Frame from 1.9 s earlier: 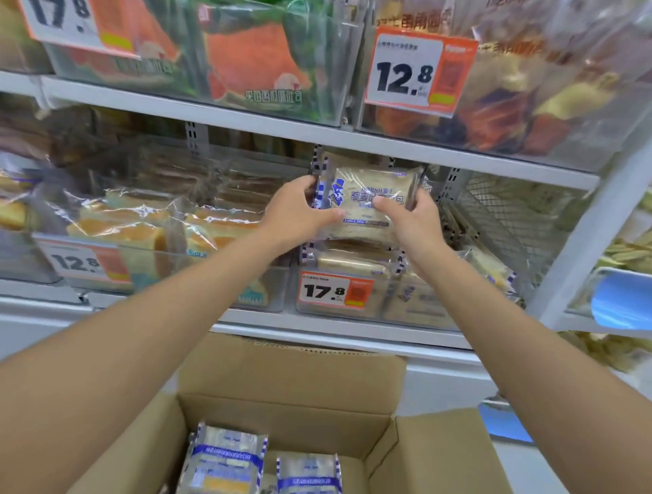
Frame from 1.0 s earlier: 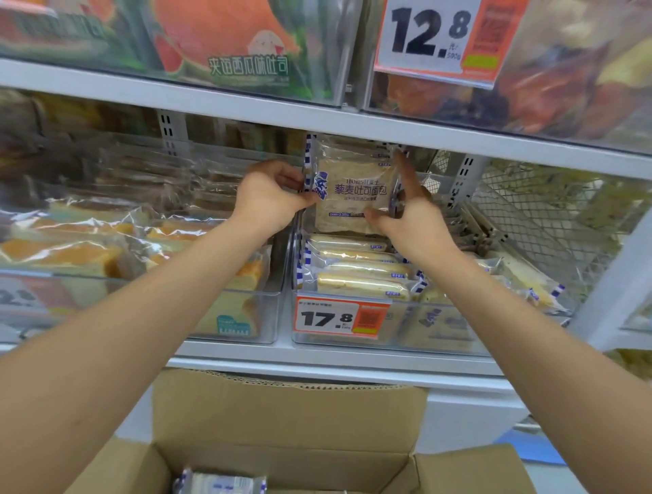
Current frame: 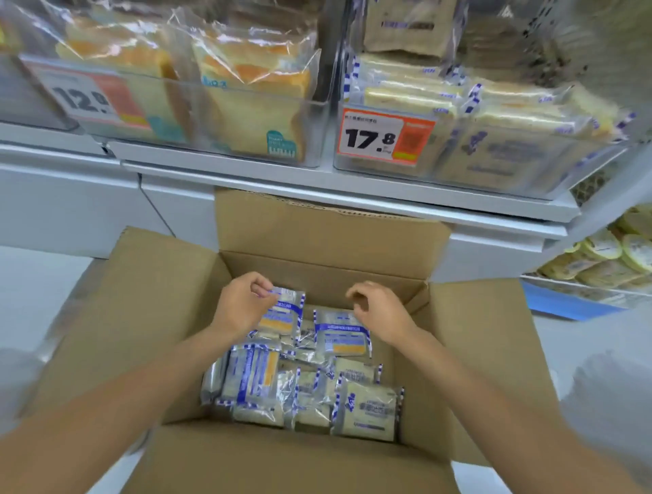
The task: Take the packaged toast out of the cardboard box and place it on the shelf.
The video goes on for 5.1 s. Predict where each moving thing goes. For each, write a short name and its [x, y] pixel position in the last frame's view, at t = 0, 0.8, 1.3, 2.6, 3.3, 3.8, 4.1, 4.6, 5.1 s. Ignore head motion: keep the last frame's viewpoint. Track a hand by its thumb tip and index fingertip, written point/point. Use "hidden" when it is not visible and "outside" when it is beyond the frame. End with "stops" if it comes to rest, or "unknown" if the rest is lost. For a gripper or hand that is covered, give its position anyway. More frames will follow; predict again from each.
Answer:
clear-wrapped toast pack with blue trim: [341, 333] [309, 324] [178, 303] [444, 28] [408, 22] [416, 27] stops
clear-wrapped toast pack with blue trim: [280, 314] [280, 314] [258, 310] [444, 16] outside hidden hidden hidden hidden
clear-wrapped toast pack with blue trim: hidden hidden hidden [258, 314] [258, 314] [258, 314] [258, 314] [257, 315] [255, 297]
left hand: [277, 300]/[272, 295] [309, 324]/[297, 307] [180, 297]/[182, 294] [454, 32]/outside [397, 38]/outside [351, 212]/[337, 206] [267, 323]/[261, 318] [245, 342]/[239, 335] [248, 304]/[227, 294]
right hand: [357, 304]/[346, 295] [321, 308]/[306, 303] [270, 344]/[265, 307] outside [423, 21]/outside [372, 204]/[378, 182] [341, 331]/[341, 318] [265, 333]/[270, 326] [318, 332]/[323, 320]

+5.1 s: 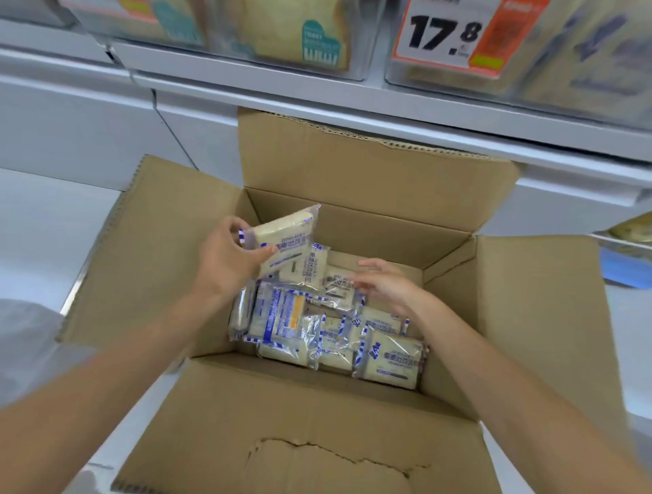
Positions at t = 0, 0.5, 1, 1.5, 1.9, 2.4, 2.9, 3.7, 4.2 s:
clear-wrapped toast pack with blue trim: [283, 239] [262, 239] [380, 269] [612, 30] outside outside outside outside outside
clear-wrapped toast pack with blue trim: [306, 267] [298, 269] [385, 265] outside outside hidden hidden hidden hidden
left hand: [275, 246]/[253, 234] [254, 236]/[250, 235] [383, 248]/[370, 247] outside outside outside outside outside outside
right hand: [347, 280]/[353, 268] [306, 285]/[310, 276] [398, 259]/[388, 232] outside/[648, 3] outside outside outside outside outside

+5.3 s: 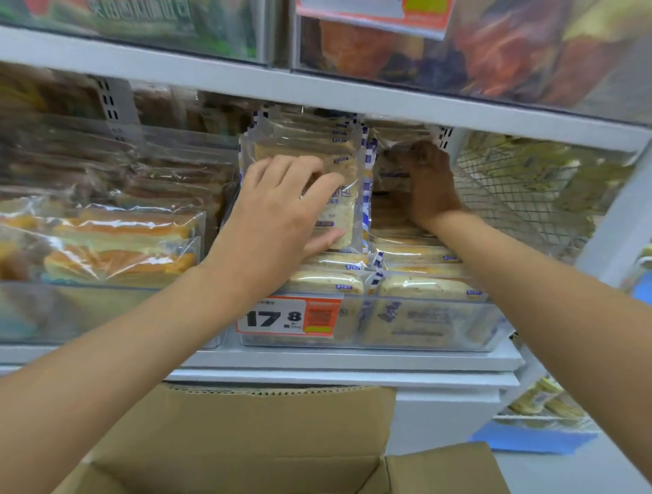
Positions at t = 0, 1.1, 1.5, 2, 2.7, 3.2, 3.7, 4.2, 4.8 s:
clear-wrapped toast pack with blue trim: [399, 163] hidden hidden hidden hidden [439, 154] hidden hidden hidden
clear-wrapped toast pack with blue trim: outside outside outside outside outside [461, 266] [410, 166] stops
clear-wrapped toast pack with blue trim: outside outside outside outside outside [429, 238] hidden hidden hidden
left hand: [336, 224]/[329, 179] outside outside outside outside [325, 227]/[314, 197] [322, 233]/[325, 188] stops
right hand: [399, 194]/[390, 152] outside outside outside outside/[302, 421] [444, 279]/[467, 232] [402, 167]/[452, 140] [396, 172]/[457, 123] [393, 192]/[445, 125]

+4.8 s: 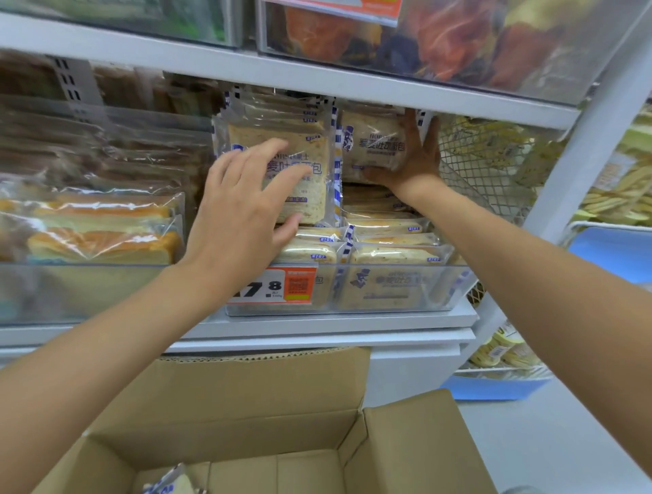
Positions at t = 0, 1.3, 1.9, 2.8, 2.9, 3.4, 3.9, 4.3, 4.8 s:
clear-wrapped toast pack with blue trim: [375, 145] hidden hidden [401, 142] [401, 142] hidden hidden hidden hidden
clear-wrapped toast pack with blue trim: hidden outside outside [384, 297] [416, 236] [385, 156] [378, 165] [378, 166] [387, 170]
clear-wrapped toast pack with blue trim: outside outside outside [391, 286] [425, 226] hidden hidden hidden hidden
left hand: [295, 212]/[297, 167] outside outside [330, 263]/[296, 235] [313, 232]/[303, 183] [296, 221]/[299, 179] [296, 219]/[298, 178] [294, 222]/[296, 180] [282, 273]/[281, 264]
right hand: [364, 170]/[410, 105] outside outside [372, 283]/[391, 239] [404, 240]/[425, 204] [384, 158]/[407, 138] [368, 187]/[390, 126] [368, 187]/[383, 135] [343, 235]/[344, 216]

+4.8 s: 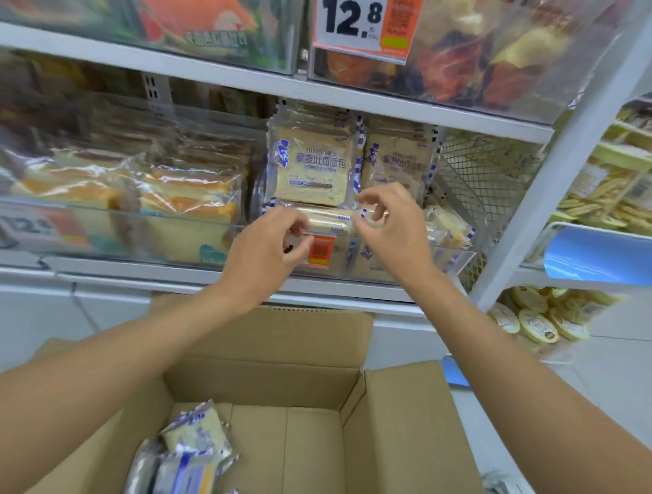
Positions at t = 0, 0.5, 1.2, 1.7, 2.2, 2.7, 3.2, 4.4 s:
clear-wrapped toast pack with blue trim: [184, 475] [184, 475] [217, 452] [282, 434] [288, 444] [273, 443] [310, 360] [399, 178]
clear-wrapped toast pack with blue trim: outside outside outside outside outside [212, 455] [306, 365] hidden
left hand: [309, 238]/[309, 231] [172, 424]/[168, 418] [210, 490]/[210, 444] [200, 473]/[202, 478] outside [232, 422]/[239, 419] [295, 361]/[274, 330] [338, 207]/[337, 169]
right hand: [356, 215]/[358, 200] [249, 467]/[254, 443] [247, 419]/[245, 431] [298, 432]/[299, 422] [302, 446]/[304, 435] [291, 434]/[286, 422] [332, 352]/[335, 335] [407, 189]/[424, 154]

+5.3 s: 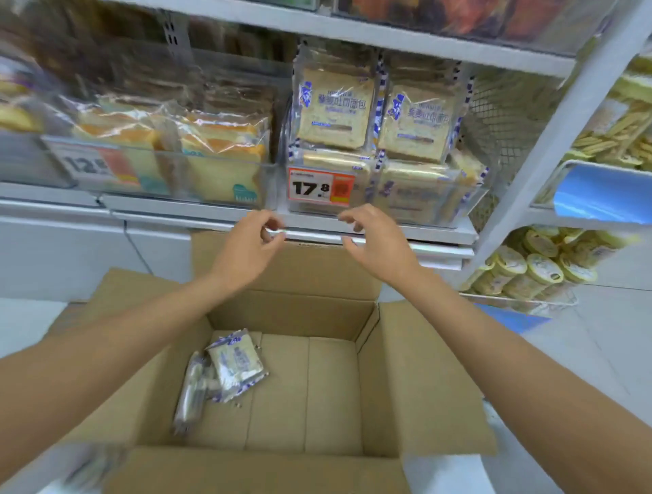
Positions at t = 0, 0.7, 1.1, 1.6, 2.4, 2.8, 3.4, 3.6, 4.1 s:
clear-wrapped toast pack with blue trim: [236, 363] [231, 367] [229, 366] [196, 331] [151, 326] [252, 281] [255, 242] [277, 229] [351, 195]
clear-wrapped toast pack with blue trim: [191, 392] [191, 392] [191, 392] [191, 392] [225, 370] [292, 315] [288, 273] [305, 269] [360, 213]
left hand: [282, 233]/[284, 231] [178, 335]/[180, 328] [180, 337]/[181, 328] [184, 341]/[182, 328] [145, 339]/[142, 324] [260, 300]/[253, 285] [270, 267]/[256, 254] [280, 262]/[270, 244] [355, 221]/[327, 200]
right hand: [343, 237]/[338, 218] [253, 379]/[251, 378] [232, 383]/[235, 376] [225, 326]/[222, 311] [242, 367]/[226, 364] [309, 301]/[291, 298] [316, 284]/[303, 244] [318, 274]/[346, 230] [371, 221]/[377, 213]

